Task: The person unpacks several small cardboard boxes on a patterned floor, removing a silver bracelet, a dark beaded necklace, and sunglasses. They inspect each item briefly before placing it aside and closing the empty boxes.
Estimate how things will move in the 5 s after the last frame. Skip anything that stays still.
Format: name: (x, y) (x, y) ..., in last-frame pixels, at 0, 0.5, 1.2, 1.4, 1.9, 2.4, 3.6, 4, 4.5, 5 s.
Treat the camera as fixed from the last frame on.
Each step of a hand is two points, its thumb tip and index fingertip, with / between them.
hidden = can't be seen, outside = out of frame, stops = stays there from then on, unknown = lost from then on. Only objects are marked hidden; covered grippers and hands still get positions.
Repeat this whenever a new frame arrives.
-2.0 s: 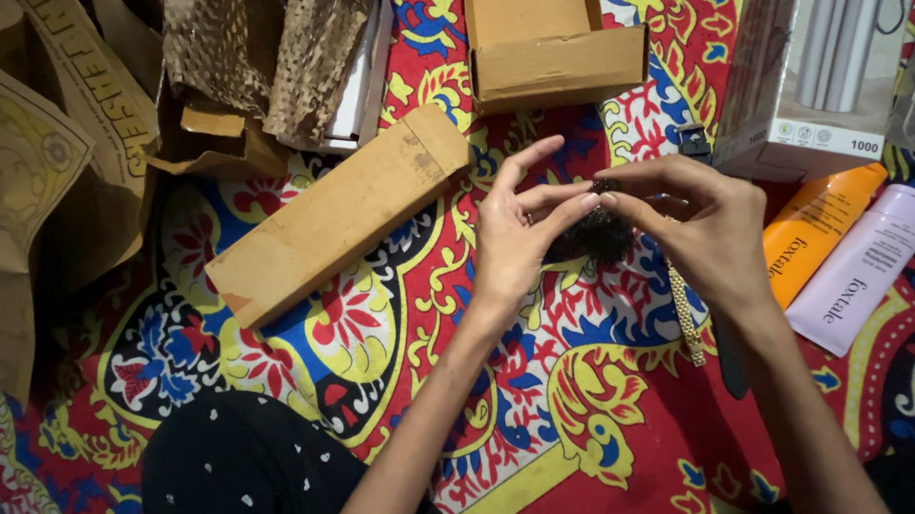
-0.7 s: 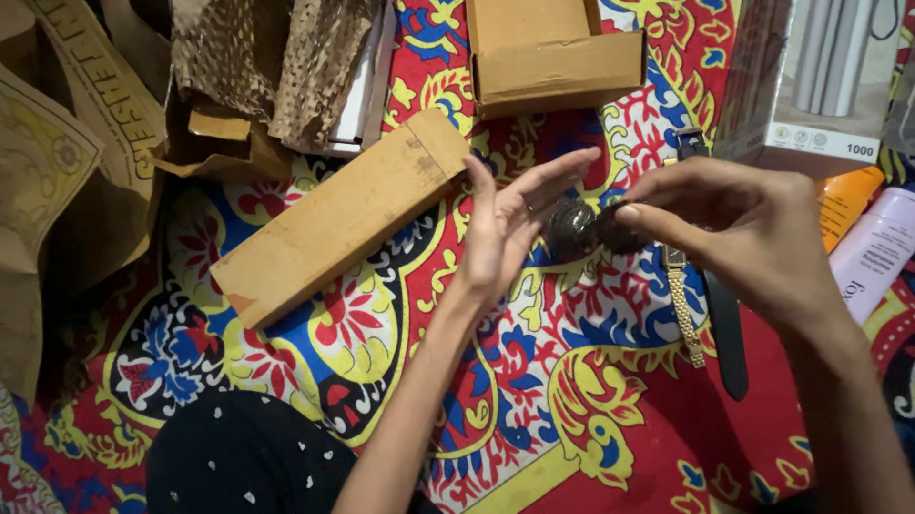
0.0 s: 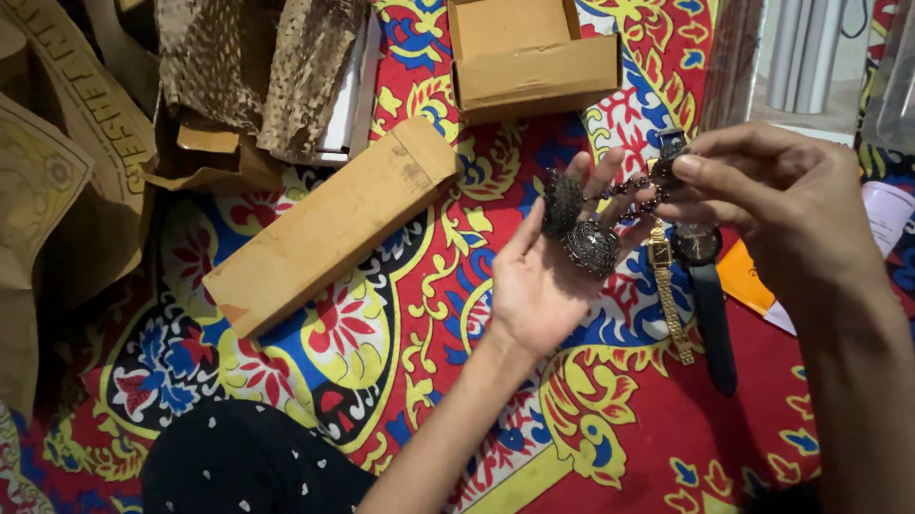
dark beaded jewelry with bell pendants: (593, 217) (602, 214) (703, 249) (767, 256) outside outside outside outside outside outside
left hand: (540, 191)/(587, 157) (530, 193)/(570, 148) (588, 199)/(663, 181) (647, 204)/(714, 183) outside outside outside outside outside outside
right hand: (690, 167)/(685, 156) (699, 159)/(695, 149) (776, 187)/(775, 170) (858, 198)/(857, 178) outside outside outside outside outside outside

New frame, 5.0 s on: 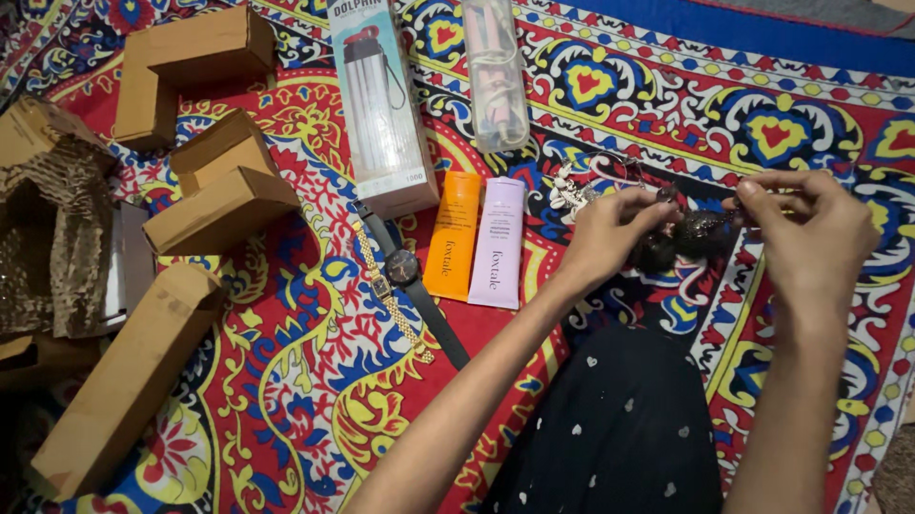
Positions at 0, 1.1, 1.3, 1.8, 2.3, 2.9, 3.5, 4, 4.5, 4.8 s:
dark beaded jewelry with bell pendants: (683, 236) (682, 238) (686, 231) (688, 217) (692, 217) (682, 250) (682, 250) (682, 250) hidden hidden
square cardboard box: (222, 186) (222, 186) (222, 186) (222, 186) (222, 186) (222, 186) (222, 186) (227, 211) (288, 265) (288, 262)
left hand: (663, 210)/(667, 210) (663, 266)/(653, 215) (658, 251)/(657, 205) (642, 234)/(648, 214) (638, 252)/(649, 217) (420, 246)/(414, 227) (249, 277)/(148, 226) (241, 287)/(194, 264) (280, 330)/(243, 320) (283, 320)/(207, 272)
right hand: (748, 184)/(757, 176) (715, 250)/(743, 208) (706, 257)/(727, 212) (700, 247)/(732, 216) (690, 244)/(744, 200) (487, 256)/(498, 208) (333, 296)/(310, 243) (329, 309)/(318, 259) (347, 306)/(349, 236) (344, 325)/(330, 234)

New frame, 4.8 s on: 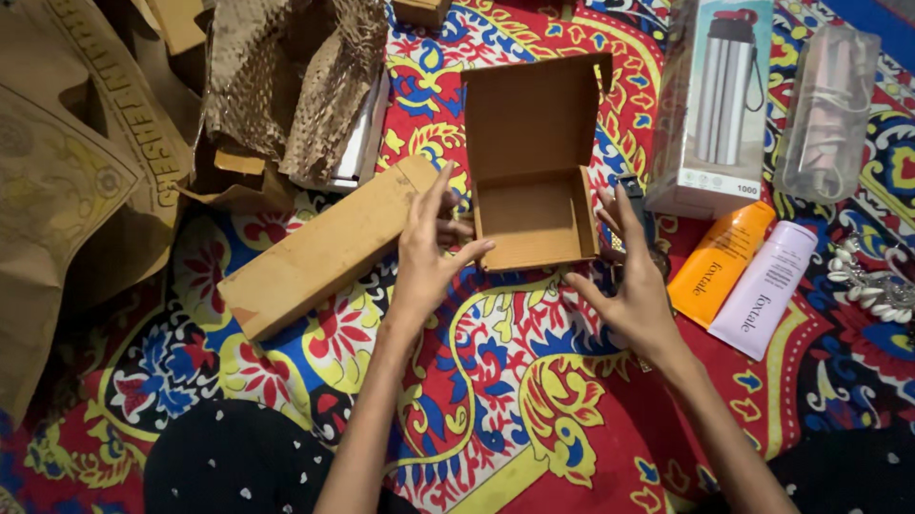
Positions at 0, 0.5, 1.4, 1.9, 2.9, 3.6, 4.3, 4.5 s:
square cardboard box: (532, 193) (548, 223) (553, 205) (557, 213) (556, 197) (560, 189) (559, 170) (495, 182)
left hand: (492, 246)/(445, 167) (481, 241)/(491, 170) (482, 235)/(486, 188) (488, 244)/(486, 219) (484, 234)/(487, 185) (494, 211)/(482, 198) (486, 211)/(482, 207) (424, 192)/(417, 211)
right hand: (565, 278)/(621, 187) (583, 272)/(627, 185) (610, 246)/(633, 206) (599, 273)/(611, 232) (571, 274)/(590, 215) (583, 263)/(608, 211) (604, 243)/(616, 206) (540, 245)/(545, 211)

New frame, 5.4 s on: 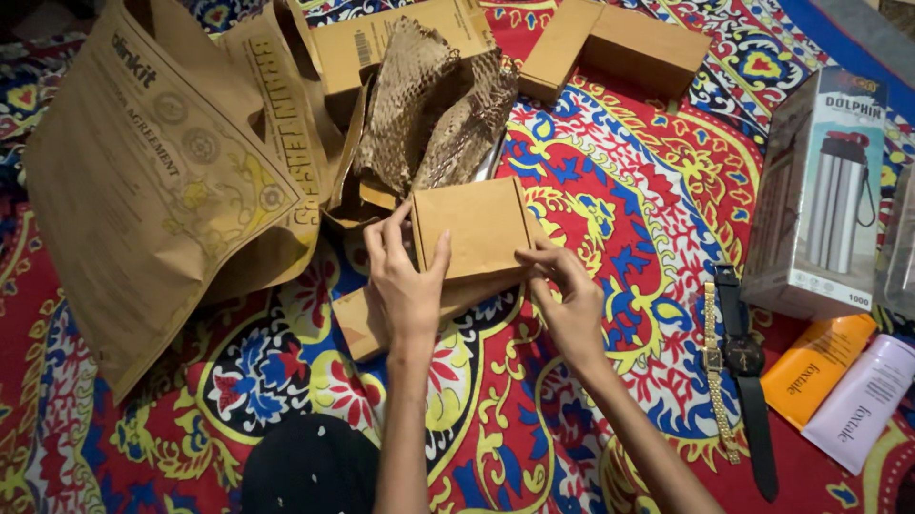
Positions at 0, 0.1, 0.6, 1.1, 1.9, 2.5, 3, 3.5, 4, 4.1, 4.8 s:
narrow cardboard sunglasses box: (559, 49) (559, 49) (559, 49) (559, 49) (545, 66) (644, 197) (642, 306) (646, 302) (641, 289) (643, 285) (638, 303)
left hand: (443, 235)/(406, 204) (443, 234)/(412, 201) (482, 207)/(485, 185) (571, 121)/(550, 64) (562, 129)/(507, 95) (586, 232)/(574, 211) (550, 338)/(563, 286) (559, 344)/(587, 274) (573, 325)/(573, 269) (575, 319)/(571, 252) (577, 325)/(583, 258)
right hand: (533, 274)/(526, 252) (533, 272)/(525, 252) (567, 230)/(570, 209) (565, 130)/(575, 100) (558, 152)/(568, 131) (644, 245)/(656, 218) (689, 321)/(702, 307) (700, 326)/(714, 320) (686, 334)/(694, 300) (679, 338)/(698, 303) (660, 370)/(675, 298)

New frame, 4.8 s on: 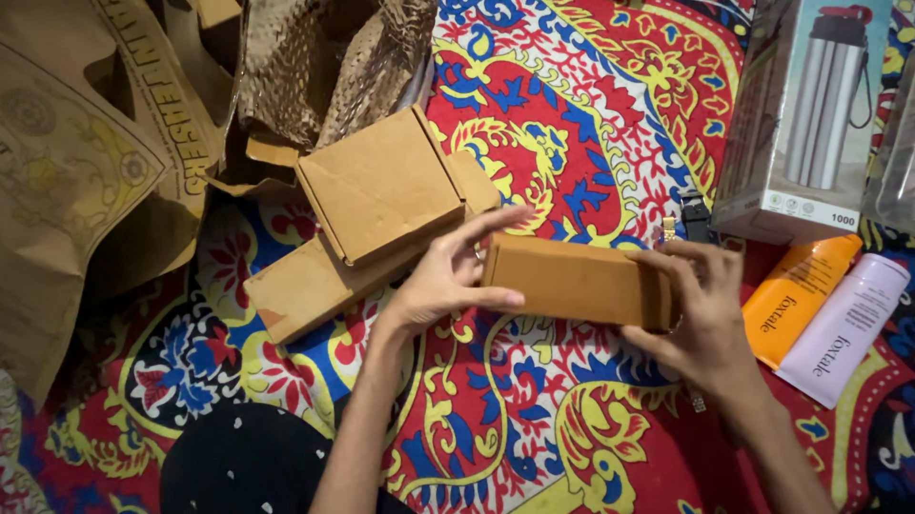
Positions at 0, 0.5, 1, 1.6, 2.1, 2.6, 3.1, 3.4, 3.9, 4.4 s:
narrow cardboard sunglasses box: (579, 283) (585, 299) (572, 272) (560, 253) (556, 253) (561, 250) (566, 250) (574, 250) (610, 244) (603, 256)
left hand: (521, 300)/(531, 215) (575, 316)/(581, 272) (575, 275)/(576, 248) (566, 268)/(561, 232) (469, 223)/(530, 217) (480, 225)/(516, 204) (484, 222)/(520, 206) (488, 225)/(525, 205) (509, 264)/(516, 191) (505, 294)/(521, 203)
right hand: (626, 330)/(642, 252) (632, 298)/(634, 261) (615, 293)/(610, 265) (607, 304)/(606, 254) (603, 304)/(599, 260) (609, 301)/(605, 258) (618, 298)/(614, 255) (626, 299)/(632, 248) (669, 290)/(683, 246) (650, 302)/(670, 258)

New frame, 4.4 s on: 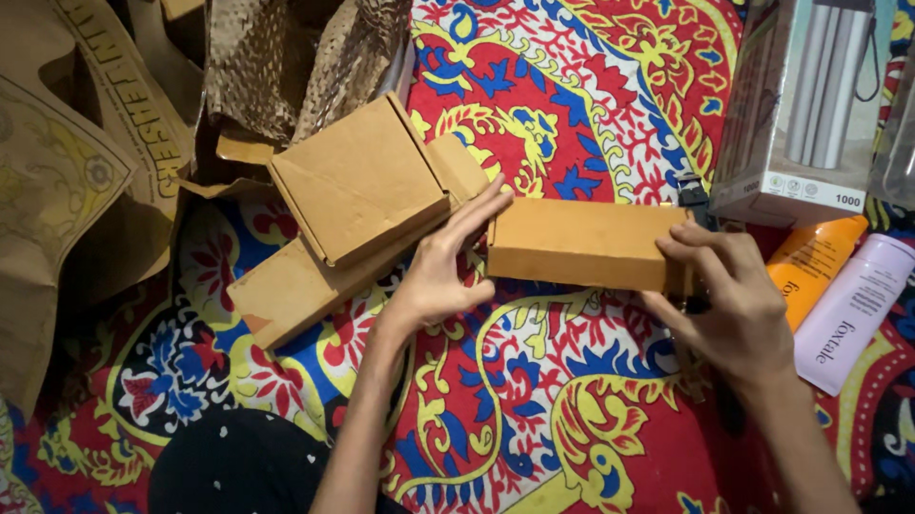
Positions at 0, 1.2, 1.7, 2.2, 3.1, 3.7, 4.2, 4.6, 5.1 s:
narrow cardboard sunglasses box: (593, 246) (604, 255) (608, 248) (615, 246) (613, 231) (613, 229) (612, 227) stops
left hand: (496, 287)/(507, 191) (516, 288)/(497, 200) (517, 285)/(503, 239) (520, 297)/(519, 190) (524, 300)/(514, 190) (525, 299)/(511, 192) (524, 295)/(510, 191) (523, 293)/(506, 195) (519, 278)/(503, 192)
right hand: (649, 289)/(669, 243) (716, 247)/(716, 227) (733, 230)/(728, 224) (761, 226)/(736, 219) (608, 278)/(619, 239) (661, 263)/(665, 232) (653, 264)/(657, 251) (663, 256)/(668, 247) (673, 248)/(678, 236)

